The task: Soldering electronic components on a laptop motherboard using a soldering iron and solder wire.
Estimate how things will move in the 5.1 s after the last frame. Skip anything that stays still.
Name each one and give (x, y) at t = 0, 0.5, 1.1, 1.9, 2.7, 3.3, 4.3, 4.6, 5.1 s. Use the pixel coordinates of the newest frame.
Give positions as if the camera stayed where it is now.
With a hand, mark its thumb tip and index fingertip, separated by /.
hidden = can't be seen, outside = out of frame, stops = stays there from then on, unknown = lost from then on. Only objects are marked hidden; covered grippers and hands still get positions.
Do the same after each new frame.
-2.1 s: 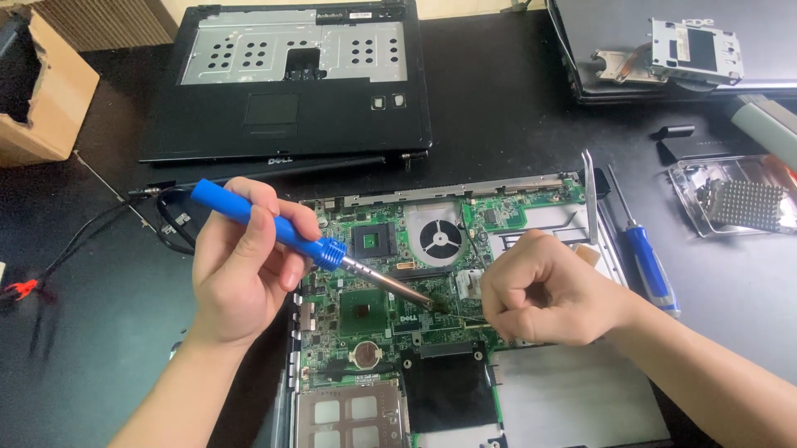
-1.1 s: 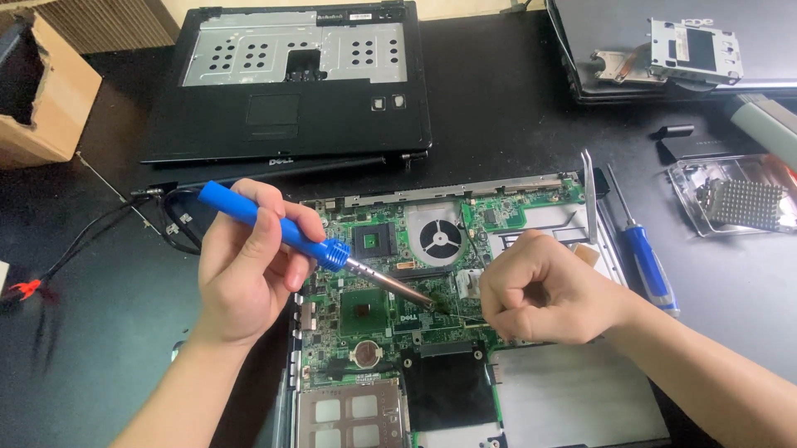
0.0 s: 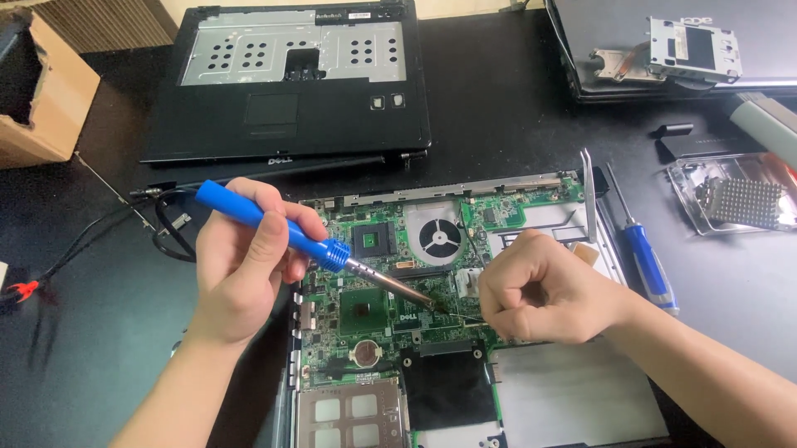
right hand: (495, 324)/(542, 315) (496, 325)/(543, 313) (495, 325)/(541, 314) (491, 328)/(529, 344) stops

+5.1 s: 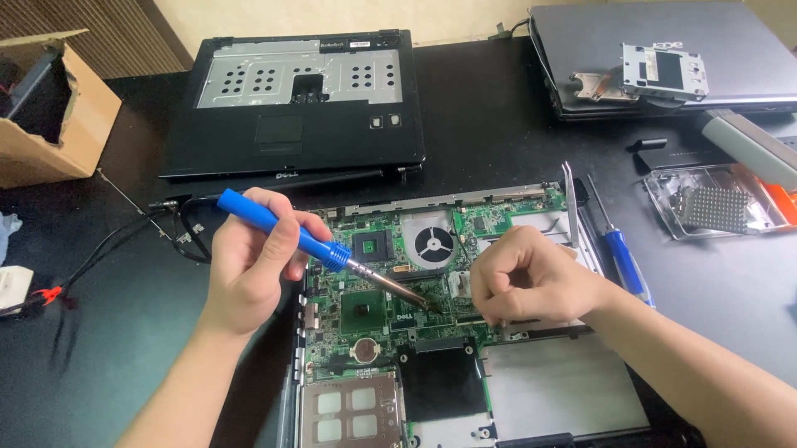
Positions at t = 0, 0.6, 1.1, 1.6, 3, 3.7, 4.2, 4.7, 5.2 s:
blue-handled soldering iron: (326, 253) (328, 254) (327, 254) (327, 256) (326, 254) (323, 256) (339, 263) stops
right hand: (476, 311)/(511, 326) (481, 314)/(513, 325) (505, 325)/(525, 319) (487, 277)/(495, 285) (491, 264)/(501, 289) (483, 265)/(490, 291) stops

